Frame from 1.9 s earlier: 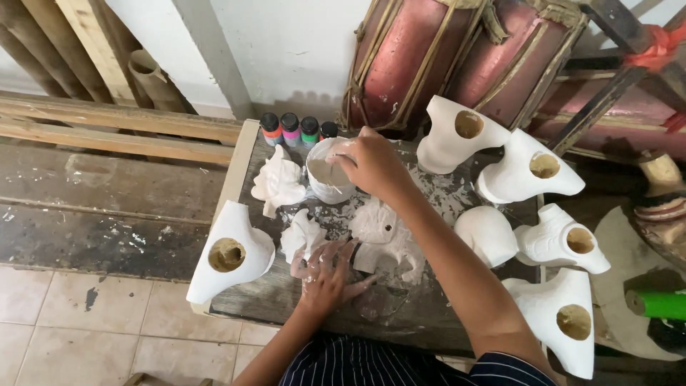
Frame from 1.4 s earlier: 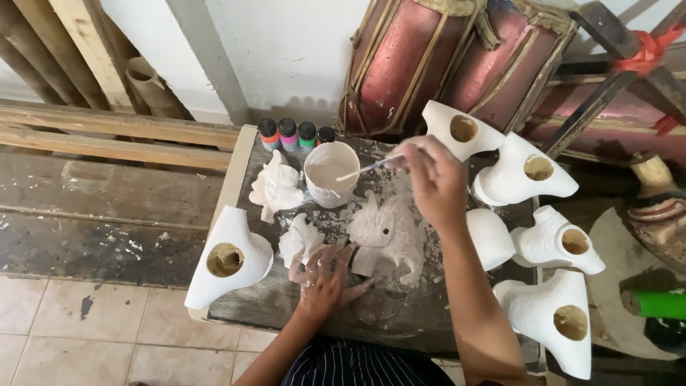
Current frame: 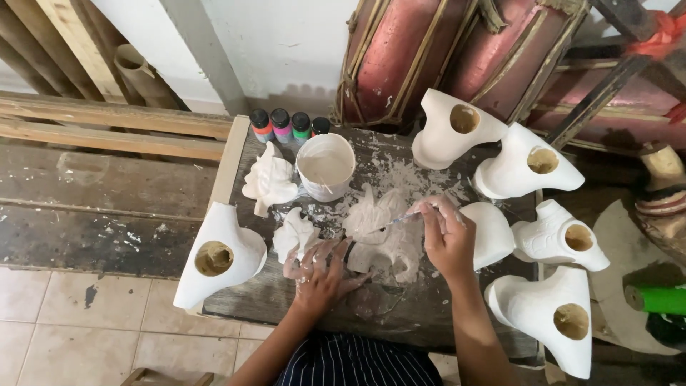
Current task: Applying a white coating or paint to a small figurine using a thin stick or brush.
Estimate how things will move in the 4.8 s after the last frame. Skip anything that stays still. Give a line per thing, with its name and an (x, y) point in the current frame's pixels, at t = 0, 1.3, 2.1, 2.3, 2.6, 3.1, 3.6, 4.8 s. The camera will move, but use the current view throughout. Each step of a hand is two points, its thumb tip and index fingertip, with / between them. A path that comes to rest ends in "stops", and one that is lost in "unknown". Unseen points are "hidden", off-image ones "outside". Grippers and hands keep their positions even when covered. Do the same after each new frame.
thin paintbrush: (397, 221) (399, 188) (398, 205) (392, 222) (394, 204) (384, 223) stops
left hand: (370, 279)/(346, 244) (370, 282)/(346, 236) (370, 283)/(346, 237) (367, 286)/(343, 238) (367, 282)/(345, 239) (369, 289)/(375, 273) (368, 287)/(354, 243) (372, 279)/(341, 239)
right hand: (428, 206)/(420, 216) (431, 181)/(424, 183) (420, 198)/(417, 199) (414, 212)/(408, 212) (415, 198)/(410, 197) (403, 212)/(397, 214) (407, 212)/(401, 214) (400, 214)/(395, 215)

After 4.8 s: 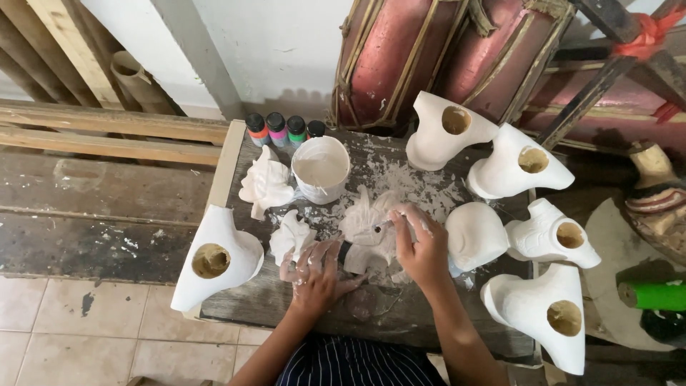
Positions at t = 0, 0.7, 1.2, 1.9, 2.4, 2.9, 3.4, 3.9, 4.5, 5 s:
thin paintbrush: (383, 222) (376, 225) (385, 214) (399, 199) (392, 211) (393, 195) (389, 211) (403, 198) (407, 201) (407, 215)
left hand: (369, 279)/(337, 240) (367, 282)/(336, 238) (368, 286)/(332, 240) (367, 292)/(332, 247) (364, 287)/(335, 240) (355, 283)/(374, 271) (360, 286)/(333, 241) (366, 281)/(335, 240) (366, 284)/(335, 240) (362, 287)/(373, 274)
right hand: (394, 214)/(390, 215) (387, 217)/(383, 216) (397, 207)/(392, 208) (419, 191)/(417, 191) (411, 194)/(412, 205) (414, 189)/(411, 187) (401, 197)/(399, 197) (421, 190)/(418, 186) (430, 191)/(428, 189) (423, 207)/(419, 204)

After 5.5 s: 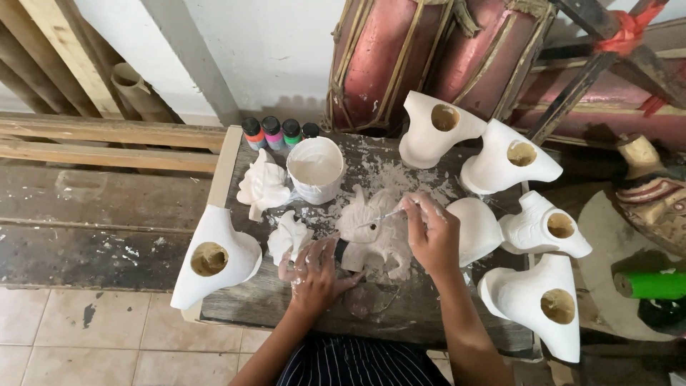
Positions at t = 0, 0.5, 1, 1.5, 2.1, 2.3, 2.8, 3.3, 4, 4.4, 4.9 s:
thin paintbrush: (394, 212) (398, 209) (417, 239) (431, 244) (426, 229) (426, 231) (423, 244) (422, 243) (422, 245) (431, 240) (430, 229)
right hand: (408, 200)/(405, 207) (416, 197)/(412, 201) (446, 223)/(434, 229) (468, 232)/(452, 246) (465, 219)/(450, 232) (465, 221)/(449, 234) (456, 227)/(444, 243) (452, 224)/(439, 239) (447, 233)/(436, 242) (463, 224)/(450, 240) (466, 210)/(455, 223)

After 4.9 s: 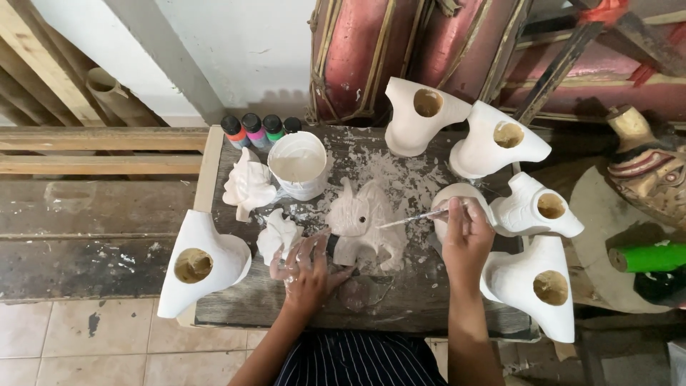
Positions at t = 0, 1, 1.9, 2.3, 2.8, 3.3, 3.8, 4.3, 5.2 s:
thin paintbrush: (415, 218) (420, 206) (425, 206) (430, 205) (433, 202) (430, 203) (430, 205) (426, 219) (429, 231)
right hand: (450, 195)/(440, 209) (453, 188)/(453, 189) (460, 196)/(460, 196) (460, 193)/(456, 196) (463, 188)/(458, 193) (462, 189)/(458, 193) (460, 190)/(454, 193) (456, 200)/(450, 207) (458, 220)/(444, 228)

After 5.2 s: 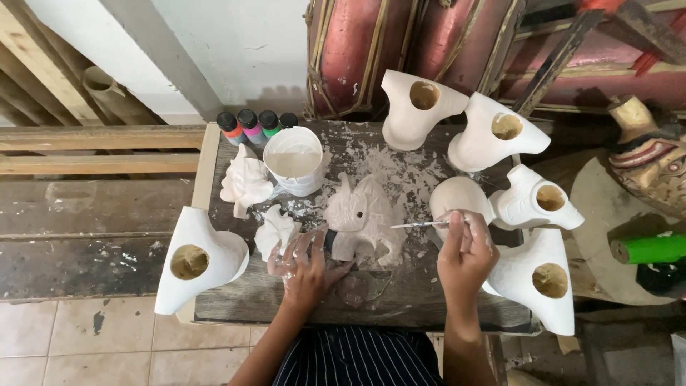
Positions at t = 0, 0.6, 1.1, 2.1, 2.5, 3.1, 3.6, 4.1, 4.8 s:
thin paintbrush: (426, 224) (417, 224) (415, 224) (318, 133) (304, 145) (386, 227) (378, 245) (372, 253) (366, 245)
left hand: (355, 268)/(321, 233) (354, 269)/(321, 234) (354, 267)/(321, 234) (355, 265)/(321, 225) (353, 269)/(318, 224) (309, 254)/(351, 260) (311, 261)/(352, 262) (315, 259)/(348, 266) (346, 257)/(349, 264)
right hand: (455, 212)/(441, 221) (445, 211)/(435, 222) (446, 206)/(434, 217) (321, 123)/(318, 123) (298, 148)/(304, 136) (435, 225)/(423, 224) (410, 247)/(400, 243) (404, 254)/(392, 254) (405, 252)/(394, 249)

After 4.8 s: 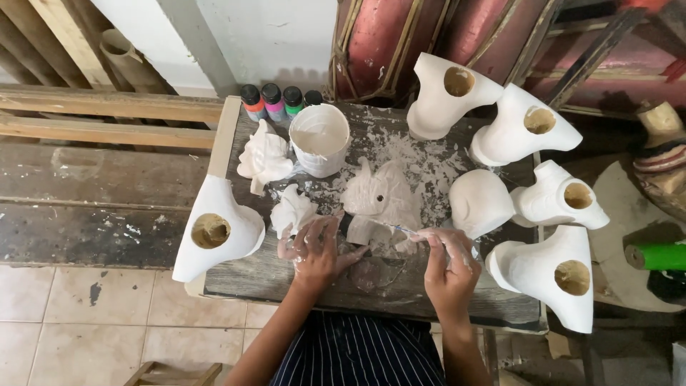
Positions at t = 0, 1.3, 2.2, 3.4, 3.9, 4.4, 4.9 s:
thin paintbrush: (393, 227) (384, 226) (387, 228) (391, 243) (405, 230) (396, 235) (387, 235)
left hand: (364, 241)/(371, 246) (360, 249)/(355, 241) (378, 257)/(343, 224) (337, 244)/(368, 248) (331, 240)/(369, 248) (337, 243)/(369, 248) (344, 244)/(361, 245)
right hand: (434, 237)/(421, 233) (413, 230)/(403, 234) (409, 227)/(400, 236) (429, 239)/(417, 244) (441, 235)/(427, 239) (424, 238)/(419, 238) (409, 227)/(404, 235)

